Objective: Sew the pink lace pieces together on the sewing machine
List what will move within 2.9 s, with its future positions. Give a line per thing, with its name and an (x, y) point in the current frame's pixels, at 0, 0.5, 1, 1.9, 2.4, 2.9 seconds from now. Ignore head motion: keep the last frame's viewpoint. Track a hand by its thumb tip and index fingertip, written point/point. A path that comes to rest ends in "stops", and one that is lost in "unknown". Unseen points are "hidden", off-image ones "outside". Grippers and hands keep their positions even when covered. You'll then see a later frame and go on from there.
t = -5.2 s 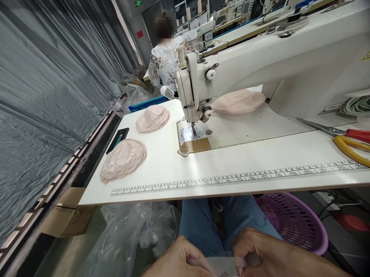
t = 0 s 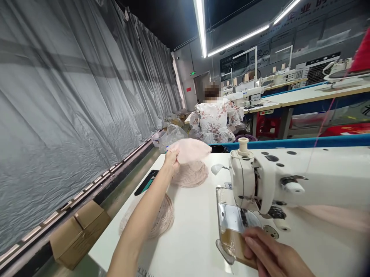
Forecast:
pink lace piece: hidden hidden (131, 218) (126, 215) (97, 221) outside
pink lace piece: hidden hidden hidden (159, 214) (191, 211) hidden

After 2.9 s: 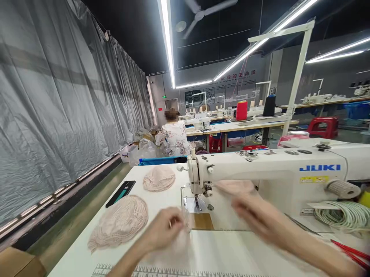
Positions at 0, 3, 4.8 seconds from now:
sheer pink mesh piece: hidden outside (259, 250)
left hand: (176, 229)/(178, 231) outside (250, 245)/(241, 240)
right hand: (240, 214)/(241, 218) outside (265, 230)/(278, 240)

